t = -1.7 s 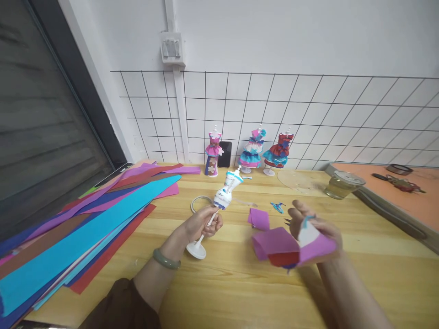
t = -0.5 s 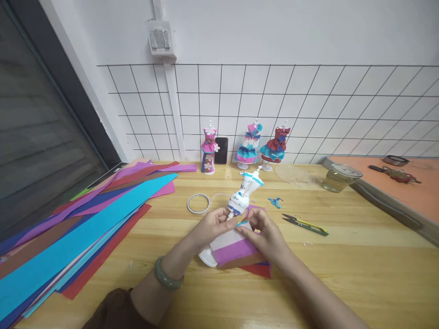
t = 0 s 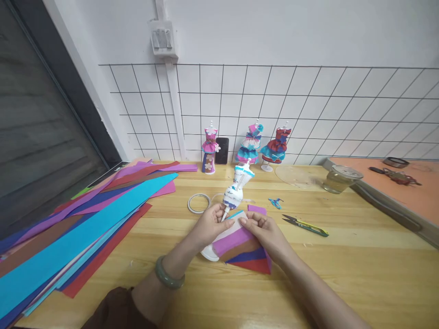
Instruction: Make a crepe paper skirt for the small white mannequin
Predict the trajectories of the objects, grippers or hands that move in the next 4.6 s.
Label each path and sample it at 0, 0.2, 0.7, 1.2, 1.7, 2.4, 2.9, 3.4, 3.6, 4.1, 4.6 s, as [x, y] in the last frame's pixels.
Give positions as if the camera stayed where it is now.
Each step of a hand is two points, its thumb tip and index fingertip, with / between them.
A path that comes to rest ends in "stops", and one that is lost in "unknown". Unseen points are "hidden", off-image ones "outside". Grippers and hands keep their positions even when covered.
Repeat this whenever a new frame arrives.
small white mannequin on stand: [233, 197] [237, 199] [240, 203] [241, 204] [237, 201] [239, 203] [243, 205] stops
multicolored striped crepe paper sheet: [241, 245] [243, 245] [245, 249] [246, 249] [247, 247] stops
left hand: [239, 221]/[236, 206] [240, 221]/[237, 211] [234, 212]/[237, 221] [236, 212]/[235, 220] [235, 215]/[229, 215] [235, 214]/[231, 225] [239, 218]/[243, 221] [239, 218]/[242, 222] stops
right hand: [243, 218]/[239, 219] [243, 218]/[239, 221] [245, 220]/[243, 221] [246, 220]/[245, 221] [250, 215]/[250, 216] stops

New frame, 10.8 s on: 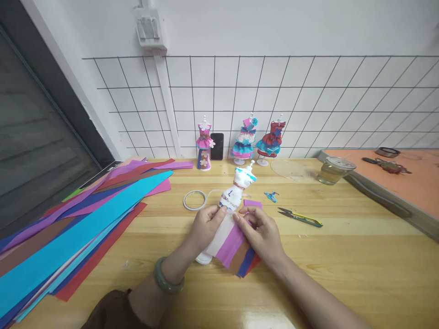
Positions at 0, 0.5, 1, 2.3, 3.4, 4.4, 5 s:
left hand: [227, 208]/[222, 221] [227, 209]/[224, 220] [229, 211]/[230, 220] [231, 213]/[232, 222] [234, 215]/[234, 225] [230, 212]/[226, 225] [230, 213]/[226, 226]
right hand: [237, 217]/[239, 215] [233, 220]/[231, 222] [236, 220]/[231, 220] [237, 216]/[239, 218] [238, 216]/[247, 222] [237, 221]/[232, 219] [237, 218]/[240, 220]

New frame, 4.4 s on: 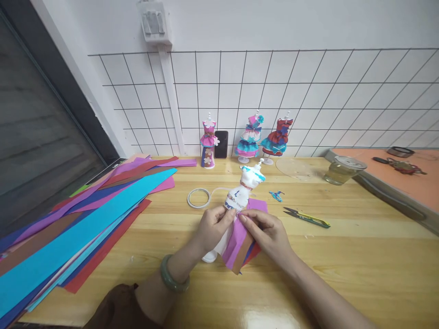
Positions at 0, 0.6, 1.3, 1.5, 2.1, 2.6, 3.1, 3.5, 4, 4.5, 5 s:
left hand: [236, 211]/[232, 224] [235, 212]/[231, 225] [242, 217]/[245, 215] [240, 215]/[243, 216] [235, 211]/[236, 219] [235, 210]/[233, 220] [238, 214]/[235, 221] [239, 219]/[241, 219] [240, 219]/[238, 223] [239, 219]/[232, 227] [241, 222]/[242, 228]
right hand: [243, 219]/[237, 217] [242, 216]/[246, 219] [242, 216]/[246, 218] [241, 216]/[244, 216] [241, 221]/[237, 222] [243, 220]/[239, 224] [242, 221]/[236, 224] [241, 220]/[240, 221] [241, 219]/[241, 222] [242, 216]/[247, 204] [244, 216]/[246, 198]

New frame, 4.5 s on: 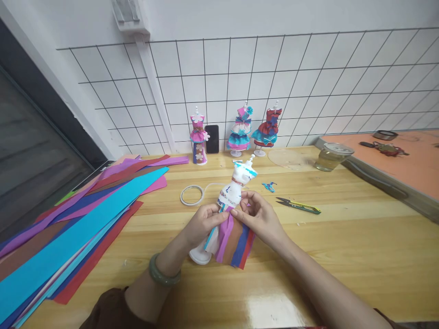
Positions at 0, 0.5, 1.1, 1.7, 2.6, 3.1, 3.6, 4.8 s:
small white mannequin on stand: [230, 196] [235, 197] [254, 183] [261, 182] [243, 189] [234, 197] [234, 199] [225, 194]
multicolored striped crepe paper sheet: [232, 239] [235, 241] [242, 223] [241, 217] [235, 227] [230, 238] [230, 240] [228, 236]
left hand: [230, 214]/[224, 222] [232, 216]/[234, 222] [221, 202]/[217, 195] [224, 202]/[231, 198] [224, 206]/[222, 195] [232, 210]/[230, 197] [235, 214]/[236, 204] [225, 205]/[228, 199]
right hand: [233, 211]/[238, 197] [234, 211]/[237, 192] [251, 192]/[258, 179] [255, 191]/[261, 180] [241, 199]/[242, 187] [233, 208]/[234, 192] [235, 210]/[233, 192] [234, 215]/[231, 214]

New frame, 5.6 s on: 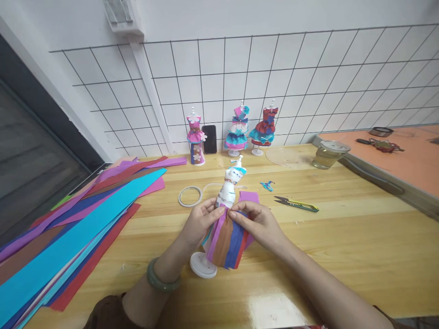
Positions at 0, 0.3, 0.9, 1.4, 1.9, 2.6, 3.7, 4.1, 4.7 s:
left hand: [227, 210]/[229, 202] [227, 210]/[230, 202] [225, 207]/[231, 201] [229, 211]/[235, 202] [226, 211]/[221, 188] [222, 210]/[225, 190] [224, 216]/[225, 193] [225, 218]/[225, 191] [226, 217]/[230, 197]
right hand: [231, 214]/[230, 214] [231, 213]/[231, 214] [231, 212]/[234, 212] [231, 215]/[234, 215] [231, 215]/[231, 214] [230, 227]/[228, 223] [234, 219]/[230, 223] [232, 217]/[231, 216] [231, 218]/[233, 217]

